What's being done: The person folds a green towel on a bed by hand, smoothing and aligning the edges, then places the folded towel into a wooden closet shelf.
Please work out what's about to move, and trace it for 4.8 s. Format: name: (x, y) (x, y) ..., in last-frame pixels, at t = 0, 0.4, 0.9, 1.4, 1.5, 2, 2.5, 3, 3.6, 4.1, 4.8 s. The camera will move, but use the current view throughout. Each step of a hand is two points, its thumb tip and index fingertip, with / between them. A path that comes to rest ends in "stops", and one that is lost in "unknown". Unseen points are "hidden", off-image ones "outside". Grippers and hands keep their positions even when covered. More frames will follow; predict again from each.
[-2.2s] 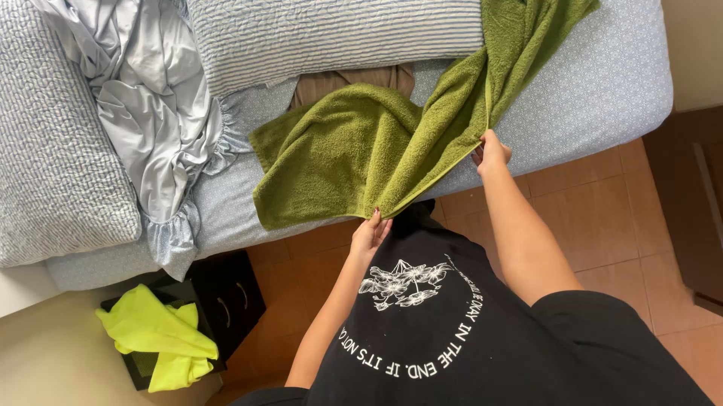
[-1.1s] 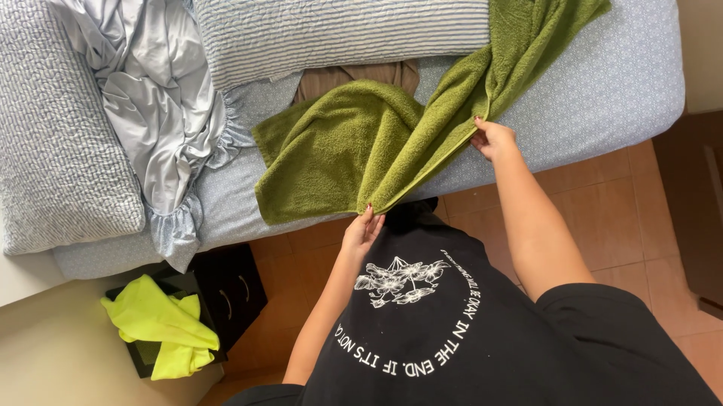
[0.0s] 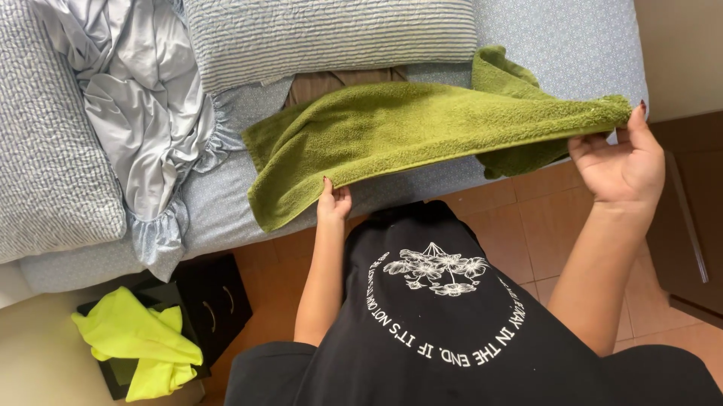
green towel: (441, 126) (427, 135) (420, 122) (385, 12) (391, 38) (411, 132) (406, 135) (409, 138) (411, 134) (419, 138) (432, 132)
left hand: (324, 178)/(331, 177) (316, 185)/(322, 189) (264, 161)/(271, 156) (125, 93)/(114, 77) (172, 125)/(162, 117) (243, 210)/(247, 210) (214, 205)/(220, 207) (380, 203)/(385, 211) (397, 194)/(398, 196) (440, 185)/(450, 183) (465, 184)/(469, 188)
right hand: (643, 111)/(622, 103) (599, 140)/(584, 136) (618, 78)/(603, 81) outside (643, 81)/(631, 59) (505, 176)/(499, 176) (493, 178)/(491, 184) (496, 182)/(493, 186) (505, 178)/(499, 180) (500, 168)/(490, 175) (503, 151)/(503, 156)

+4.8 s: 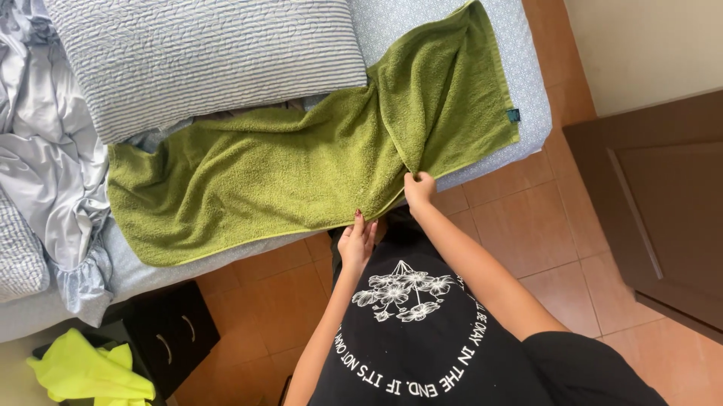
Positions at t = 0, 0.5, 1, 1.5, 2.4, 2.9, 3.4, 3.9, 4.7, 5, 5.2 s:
green towel: (328, 164) (318, 165) (323, 167) (326, 164) (325, 166) (326, 166) (328, 169) (331, 168) (340, 174) (337, 177) (315, 175)
left hand: (357, 215)/(364, 218) (342, 221)/(348, 223) (311, 224)/(316, 226) (305, 216)/(310, 219) (312, 213)/(318, 214) (322, 228)/(326, 229) (313, 229)/(318, 227) (306, 231)/(313, 229) (307, 224)/(315, 217) (292, 222)/(305, 212) (275, 221)/(285, 216)
right hand: (407, 174)/(410, 177) (456, 147)/(456, 148) (517, 146)/(507, 145) (513, 145)/(507, 146) (530, 157)/(535, 155) (534, 171)/(528, 168) (535, 180)/(532, 174) (537, 188)/(532, 176) (641, 189)/(638, 168) (657, 163)/(650, 152) (628, 122)/(621, 113)

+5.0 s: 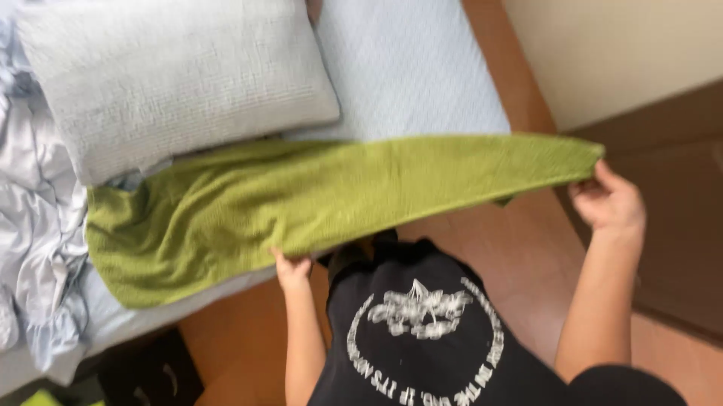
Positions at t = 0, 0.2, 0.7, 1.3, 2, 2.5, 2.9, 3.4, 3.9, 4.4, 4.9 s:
green towel: (311, 197) (289, 197) (312, 84) (308, 198) (284, 195) (253, 200) (237, 203) (211, 216) (168, 215) (207, 215) (179, 204)
left hand: (270, 246)/(284, 236) (254, 246)/(264, 241) (103, 232)/(106, 221) (250, 275)/(251, 272) (408, 187)/(405, 184) (369, 227)/(368, 226) (367, 266)/(377, 232) (252, 280)/(250, 272) (164, 272)/(166, 263) (186, 250)/(191, 251) (143, 254)/(148, 249)
right hand: (603, 161)/(596, 152) (572, 126)/(566, 119) (615, 21)/outside (509, 200)/(506, 191) (407, 207)/(406, 196) (384, 199)/(377, 192) (354, 199)/(314, 196) (300, 185)/(295, 178) (166, 117)/(164, 117) (209, 181)/(206, 171) (240, 140)/(242, 137)

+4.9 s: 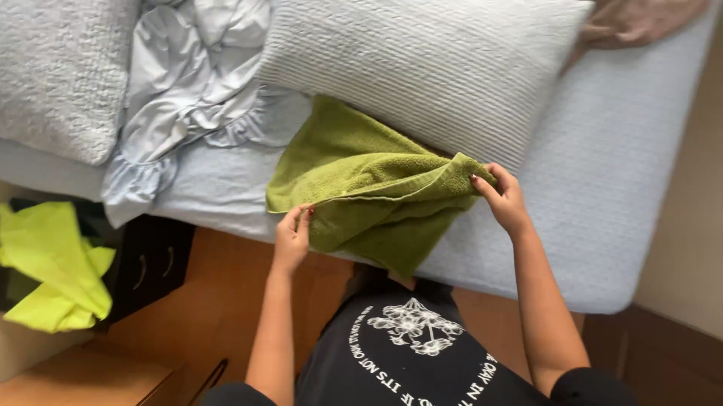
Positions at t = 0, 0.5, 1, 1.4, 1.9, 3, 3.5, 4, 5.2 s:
green towel: (373, 192) (642, 322) outside (634, 223) (602, 206) outside outside outside (607, 247)
left hand: (308, 210)/(312, 206) (533, 253)/(534, 250) outside (539, 279)/(534, 273) (514, 244)/(508, 240) outside (674, 281)/(661, 277) (573, 299)/(550, 297) (467, 368)/(474, 358)
right hand: (474, 180)/(473, 177) outside outside (666, 335)/(661, 328) (648, 288)/(651, 285) outside outside outside/(720, 361) outside/(596, 403)

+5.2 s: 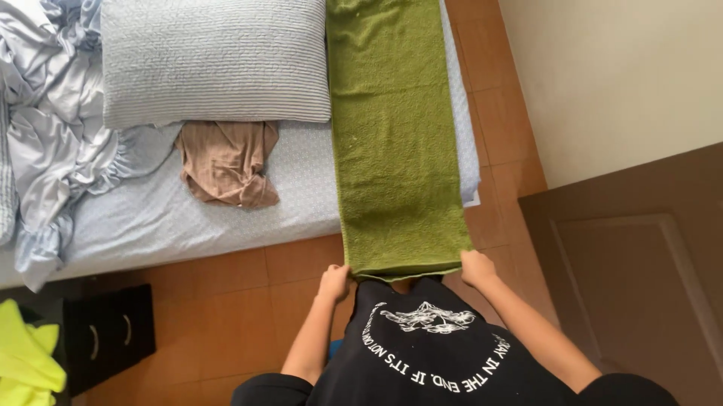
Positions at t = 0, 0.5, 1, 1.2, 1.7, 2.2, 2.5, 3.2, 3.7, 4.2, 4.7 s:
green towel: (395, 124) (412, 83) (396, 147) (398, 158) (382, 187) (362, 108) (375, 74) (379, 66) (376, 67) (381, 78) (385, 80)
left hand: (345, 276)/(349, 265) (312, 189)/(317, 180) (347, 298)/(346, 294) (336, 290)/(336, 285) (286, 326)/(291, 322) (268, 140)/(268, 124) (287, 66)/(286, 58) (329, 41)/(326, 34) (322, 47)/(321, 45) (333, 11)/(332, 7) (353, 15)/(351, 15)
right hand: (469, 265)/(466, 260) (530, 171)/(514, 146) (481, 290)/(471, 284) (502, 284)/(488, 275) (542, 331)/(529, 328) (507, 148)/(492, 135) (479, 43)/(478, 40) outside (392, 2)/(391, 2) (437, 19)/(437, 21) (443, 27)/(442, 27)

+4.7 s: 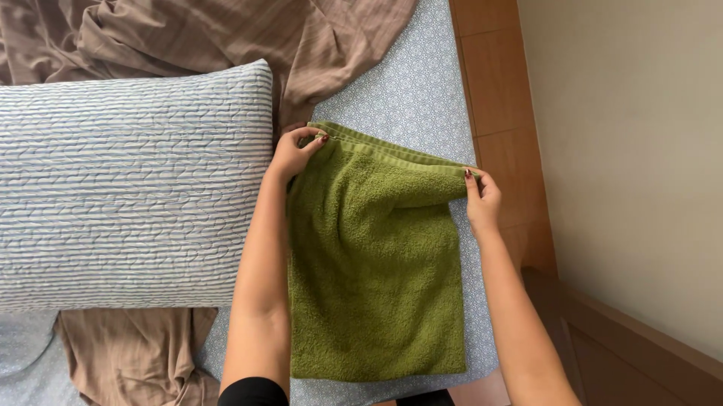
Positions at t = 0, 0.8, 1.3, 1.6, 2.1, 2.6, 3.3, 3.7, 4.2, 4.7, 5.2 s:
green towel: (378, 259) (387, 294) (445, 296) (412, 277) (390, 338) (390, 298) (391, 282) (392, 304) (384, 292) (384, 299) (390, 356)
left hand: (323, 140)/(321, 135) (200, 310)/(211, 286) unknown
right hand: (469, 174)/(466, 170) (619, 297)/(610, 283) unknown

